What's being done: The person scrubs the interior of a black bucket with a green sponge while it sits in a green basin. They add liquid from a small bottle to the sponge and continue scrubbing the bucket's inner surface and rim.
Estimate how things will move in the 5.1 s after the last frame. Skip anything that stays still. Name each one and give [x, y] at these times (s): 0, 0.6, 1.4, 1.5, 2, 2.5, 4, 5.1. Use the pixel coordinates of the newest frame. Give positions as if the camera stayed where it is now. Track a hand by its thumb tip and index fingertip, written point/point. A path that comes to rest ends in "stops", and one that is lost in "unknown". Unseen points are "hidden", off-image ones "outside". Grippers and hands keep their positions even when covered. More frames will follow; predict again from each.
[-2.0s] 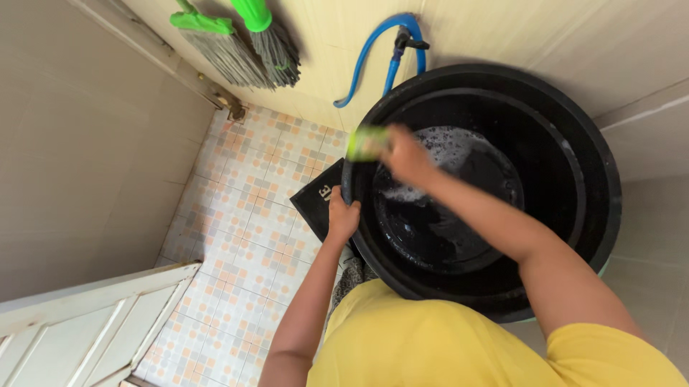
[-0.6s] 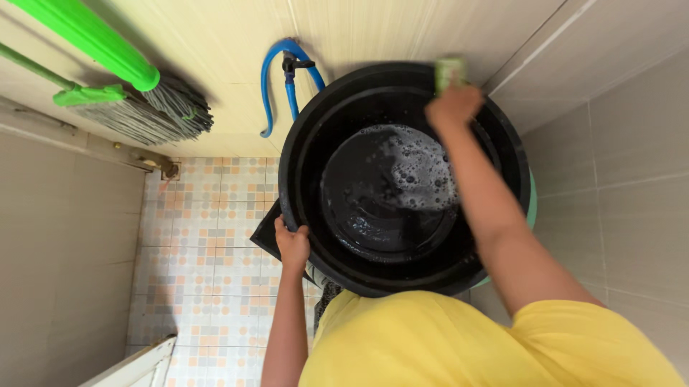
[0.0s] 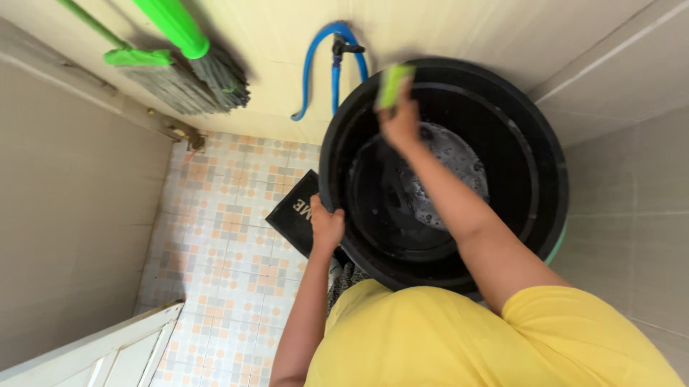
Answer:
green scrub brush (sponge): [394, 87] [338, 151] [462, 97] [388, 106] [426, 92] [329, 155] [339, 148] [386, 151]
large black bucket: [441, 177] [437, 176] [438, 176] [435, 180] [438, 173] [433, 171] [432, 169] [435, 164]
left hand: [336, 210]/[323, 194] [326, 211]/[316, 200] [325, 214]/[313, 201] [325, 215]/[313, 201] [329, 213]/[316, 199] [294, 199]/[325, 192] [322, 196]/[313, 190] [328, 207]/[309, 189]
right hand: [383, 116]/[410, 85] [352, 151]/[354, 127] [436, 104]/[466, 86] [418, 115]/[421, 92] [406, 107]/[438, 90] [344, 174]/[339, 148] [340, 159]/[354, 133] [392, 170]/[397, 161]

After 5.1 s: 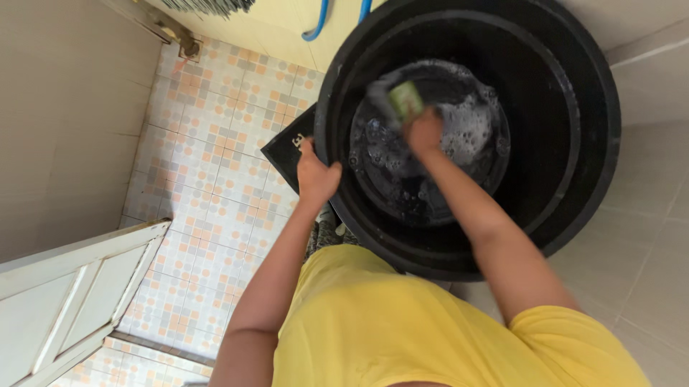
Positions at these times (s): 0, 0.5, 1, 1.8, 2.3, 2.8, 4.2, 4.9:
green scrub brush (sponge): [406, 101] [420, 83] [374, 154] [433, 209] [462, 144] [445, 111] [458, 127] [462, 97]
large black bucket: [465, 131] [465, 131] [454, 131] [446, 129] [445, 125] stops
left hand: [332, 161]/[312, 136] [324, 146]/[308, 104] [322, 152]/[308, 108] [319, 146]/[308, 102] [319, 143]/[307, 100] [319, 144]/[308, 101] [323, 143]/[309, 100] [330, 145]/[315, 103]
right hand: [409, 125]/[416, 116] [414, 105]/[421, 88] [387, 168]/[376, 150] [427, 220]/[427, 212] [452, 162]/[455, 140] [436, 134]/[441, 107] [451, 145]/[458, 117] [443, 120]/[462, 94]

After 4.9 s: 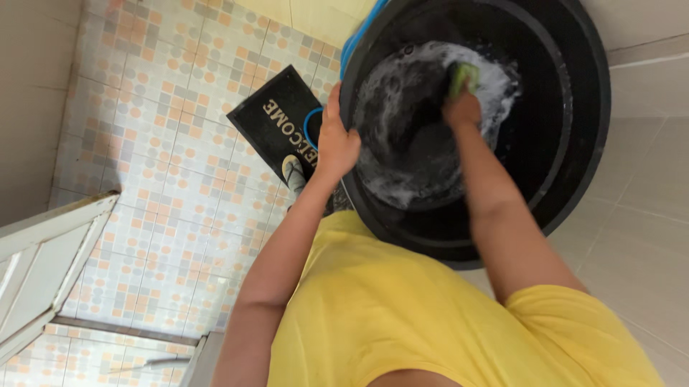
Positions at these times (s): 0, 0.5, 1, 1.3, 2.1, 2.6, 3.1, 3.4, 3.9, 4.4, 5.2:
green scrub brush (sponge): [463, 81] [441, 140] [390, 159] [455, 75] [379, 128] [447, 208] [461, 204] [481, 172] [563, 162] [573, 140] [399, 224]
large black bucket: [472, 118] [469, 125] [468, 125] [468, 124] [468, 126] [463, 142] [455, 143] [455, 144] [454, 144] [468, 141] [470, 138]
left hand: [346, 132]/[335, 83] [334, 133]/[324, 83] [335, 133]/[324, 84] [341, 133]/[331, 83] [352, 129]/[345, 82] [333, 129]/[328, 79] [332, 127]/[329, 78] [334, 128]/[331, 79] [337, 131]/[335, 81] [345, 137]/[341, 83] [339, 126]/[324, 89]
right hand: [442, 102]/[463, 78] [439, 156]/[439, 134] [411, 168]/[393, 149] [437, 98]/[456, 66] [377, 150]/[375, 132] [456, 220]/[435, 203] [473, 210]/[474, 189] [479, 192]/[487, 178] [560, 196]/[562, 179] [569, 169]/[578, 152] [419, 235]/[404, 211]

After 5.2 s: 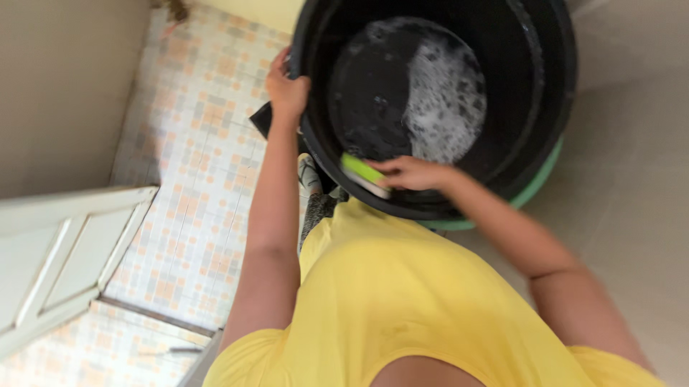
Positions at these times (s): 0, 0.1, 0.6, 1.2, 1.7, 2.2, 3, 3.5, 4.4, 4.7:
green scrub brush (sponge): [365, 175] [343, 155] [322, 122] [308, 56] outside outside outside [563, 148] [529, 152] [449, 196]
large black bucket: [433, 88] [436, 87] [433, 80] [438, 93] [433, 94] [432, 87] [423, 88] [422, 82] [415, 81] [407, 84]
left hand: [302, 79]/[287, 46] [303, 80]/[287, 47] [296, 59]/[289, 54] [275, 60]/[297, 66] [287, 63]/[295, 82] [299, 74]/[293, 76] [295, 75]/[291, 76] stops
right hand: [382, 183]/[372, 165] [364, 174]/[356, 149] [335, 147]/[331, 112] [322, 82]/[324, 41] [368, 6]/outside outside outside [523, 147]/[571, 137] [510, 194]/[515, 153] [491, 215]/[457, 198]

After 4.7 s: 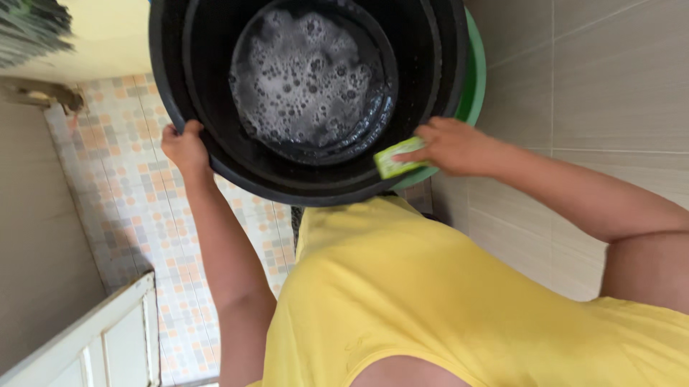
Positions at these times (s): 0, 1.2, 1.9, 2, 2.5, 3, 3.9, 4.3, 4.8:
green scrub brush (sponge): [401, 158] [287, 203] [287, 210] [241, 184] [166, 93] [182, 115] [337, 40] [280, 129] [254, 74]
large black bucket: [310, 71] [331, 78] [312, 57] [315, 57] [302, 61] [305, 56] [321, 54] [321, 51] [318, 44]
left hand: [197, 124]/[192, 124] [177, 123]/[189, 118] [173, 109]/[196, 115] [173, 111]/[197, 112] [248, 158]/[195, 142] [239, 160]/[191, 139] [220, 130]/[184, 96] [211, 134]/[200, 105] [213, 133]/[209, 108]
right hand: [445, 156]/[408, 157] [313, 182]/[284, 212] [303, 189]/[282, 219] [267, 173]/[239, 192] [213, 115]/[167, 107] [213, 105]/[163, 91] [351, 57]/[332, 34] [304, 136]/[280, 125] [266, 94]/[270, 77]

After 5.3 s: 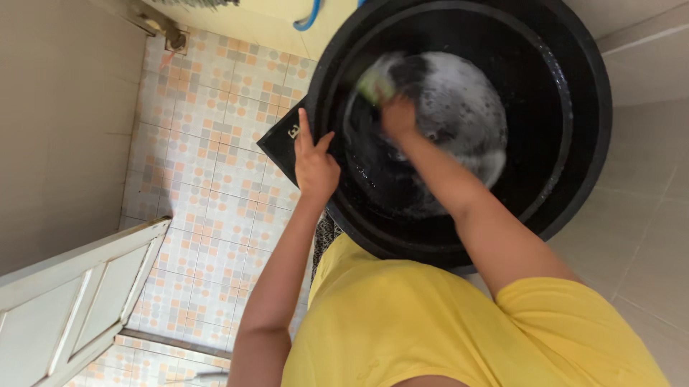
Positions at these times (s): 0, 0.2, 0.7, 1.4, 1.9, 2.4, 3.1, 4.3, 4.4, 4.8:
green scrub brush (sponge): [376, 86] [469, 72] [373, 198] [468, 188] [440, 102] [415, 81] [364, 179] [334, 129] [335, 156] [374, 31]
large black bucket: [458, 124] [461, 119] [459, 134] [443, 136] [449, 132] [448, 124] [450, 126] [455, 124] stops
left hand: [323, 152]/[333, 133] [322, 151]/[332, 132] [330, 157]/[339, 138] [312, 148]/[316, 114] [315, 149]/[319, 116] [317, 148]/[321, 114] [317, 149]/[319, 117] [316, 131]/[319, 112] [315, 132]/[319, 113] [328, 135]/[323, 114]
right hand: [391, 110]/[381, 84] [466, 96]/[472, 66] [366, 189]/[371, 194] [450, 208]/[457, 196] [439, 128]/[448, 106] [416, 106]/[423, 81] [358, 170]/[362, 170] [328, 157]/[342, 124] [332, 178]/[340, 145] [358, 54]/[383, 33]

